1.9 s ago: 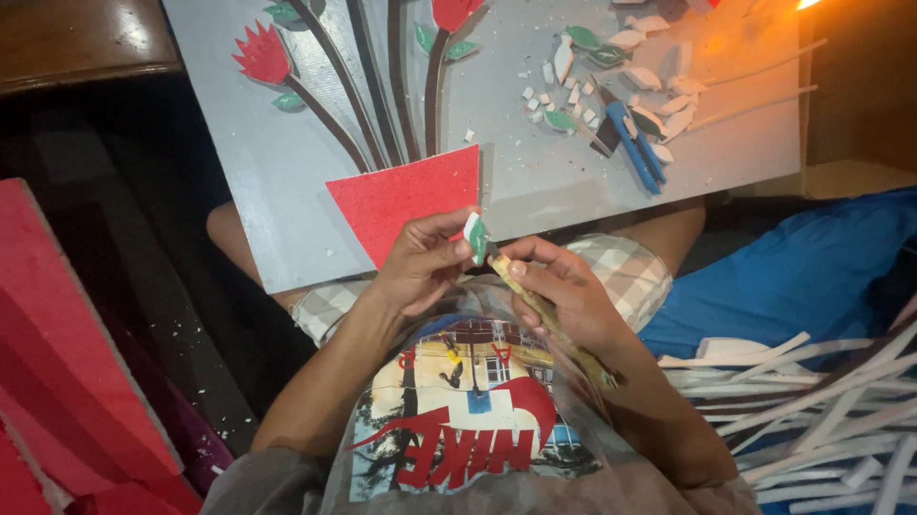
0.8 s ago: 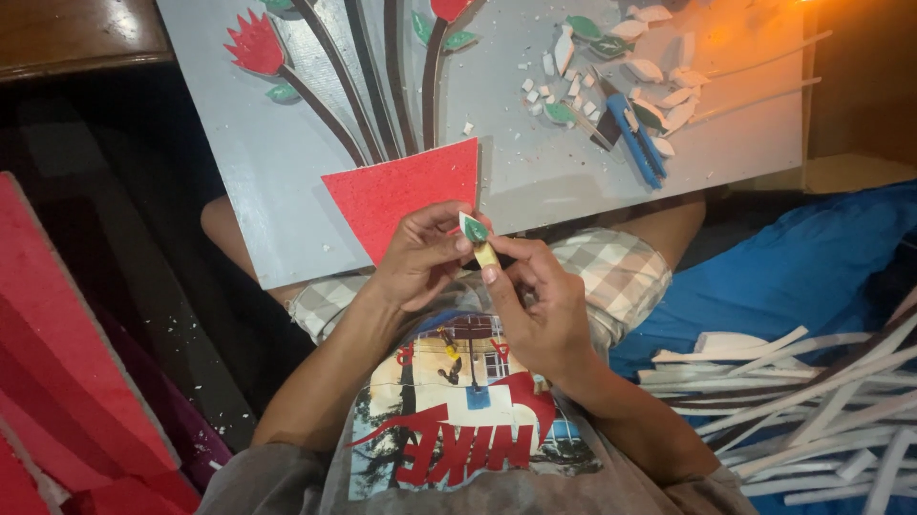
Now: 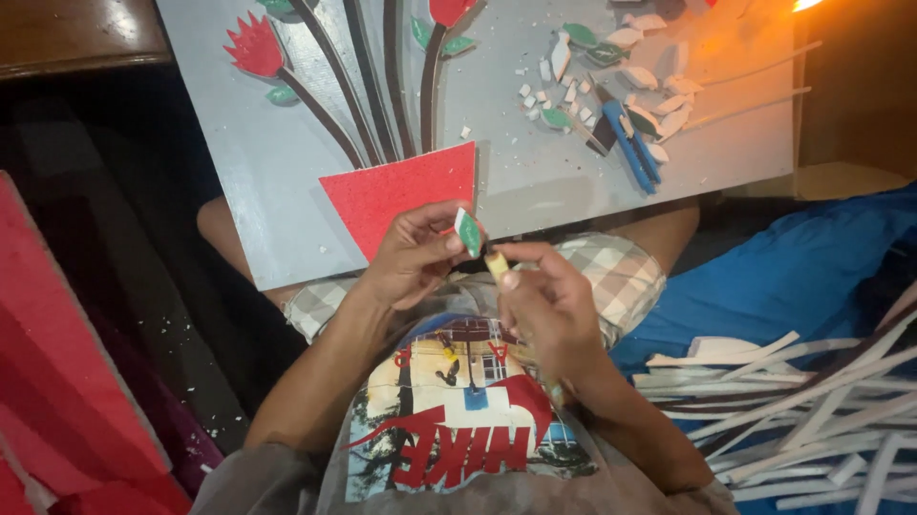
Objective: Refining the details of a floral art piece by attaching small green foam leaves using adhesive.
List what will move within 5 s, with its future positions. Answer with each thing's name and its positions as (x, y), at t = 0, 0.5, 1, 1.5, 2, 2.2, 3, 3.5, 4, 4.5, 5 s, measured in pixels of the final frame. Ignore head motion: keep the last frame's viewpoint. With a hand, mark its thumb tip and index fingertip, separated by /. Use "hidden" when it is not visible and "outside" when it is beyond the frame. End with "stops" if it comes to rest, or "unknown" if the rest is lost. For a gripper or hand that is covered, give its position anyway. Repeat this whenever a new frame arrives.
small green foam leaf: (468, 233) (471, 238) (475, 237) (475, 233) (470, 227) (467, 227) (470, 236) (483, 248) stops
wooden-handled craft blade: (524, 325) (527, 314) (533, 317) (528, 313) (515, 314) (525, 322) (540, 317) (582, 257) (592, 252) stops
left hand: (460, 243)/(461, 205) (459, 245)/(465, 211) (463, 250)/(468, 216) (464, 243)/(468, 207) (464, 245)/(465, 206) (459, 235)/(462, 198) (461, 241)/(470, 203) (472, 249)/(485, 218) stops
right hand: (511, 282)/(494, 255) (511, 264)/(488, 248) (514, 272)/(496, 256) (513, 265)/(494, 245) (499, 268)/(485, 247) (511, 274)/(493, 248) (518, 280)/(505, 248) (527, 255)/(512, 240) (528, 246)/(523, 232) (528, 249)/(525, 234) (524, 251)/(518, 237)

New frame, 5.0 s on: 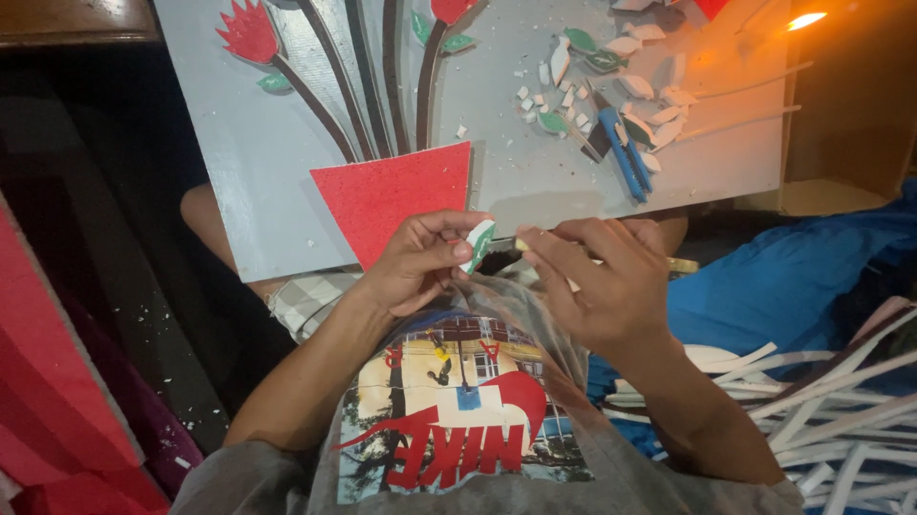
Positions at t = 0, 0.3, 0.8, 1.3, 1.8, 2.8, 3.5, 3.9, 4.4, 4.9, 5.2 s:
small green foam leaf: (479, 246) (481, 245) (479, 236) (461, 199) (446, 209) (448, 204) (445, 206) (427, 205) stops
wooden-handled craft blade: (595, 255) (595, 251) (595, 258) (523, 264) (524, 244) (480, 274) (495, 294) (507, 287) (482, 291) (472, 294) (471, 294)
left hand: (465, 249)/(480, 218) (468, 252)/(480, 221) (467, 237)/(480, 196) (470, 220)/(465, 167) (433, 197)/(452, 177) (433, 217)/(439, 179) (428, 214)/(434, 168) (427, 198)/(421, 163) (416, 203)/(414, 164) (419, 212)/(423, 172) (419, 211)/(422, 175)
right hand: (526, 249)/(520, 234) (528, 243)/(522, 229) (555, 236)/(548, 216) (508, 247)/(501, 220) (517, 243)/(512, 211) (461, 244)/(460, 210) (475, 263)/(473, 224) (495, 255)/(491, 221) (469, 238)/(463, 208) (450, 242)/(449, 208) (449, 244)/(447, 208)

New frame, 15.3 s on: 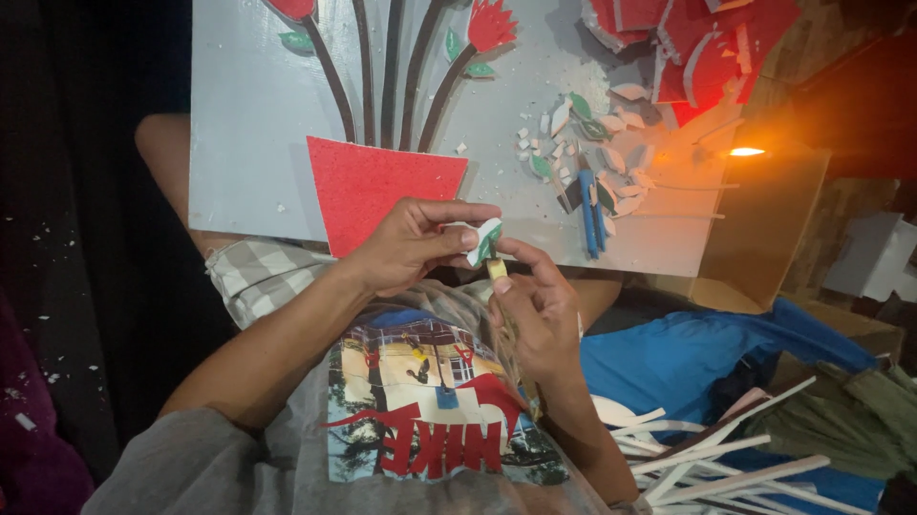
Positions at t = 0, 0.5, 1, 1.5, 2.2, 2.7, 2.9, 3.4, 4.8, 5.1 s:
small green foam leaf: (484, 243) (484, 242) (485, 244) (485, 250) (484, 249) (484, 250) (483, 236) (486, 214) (488, 219) (490, 220)
left hand: (473, 239)/(487, 212) (472, 241)/(486, 212) (472, 240)/(486, 213) (472, 245)/(490, 220) (472, 245)/(489, 220) (470, 245)/(488, 219) (471, 234)/(488, 201) (472, 216)/(486, 185) (477, 220)/(487, 191) (478, 221)/(488, 193)
right hand: (502, 282)/(496, 244) (500, 283)/(496, 243) (505, 286)/(499, 243) (512, 284)/(495, 245) (510, 289)/(497, 248) (511, 290)/(497, 248) (519, 286)/(505, 242) (510, 268)/(505, 223) stops

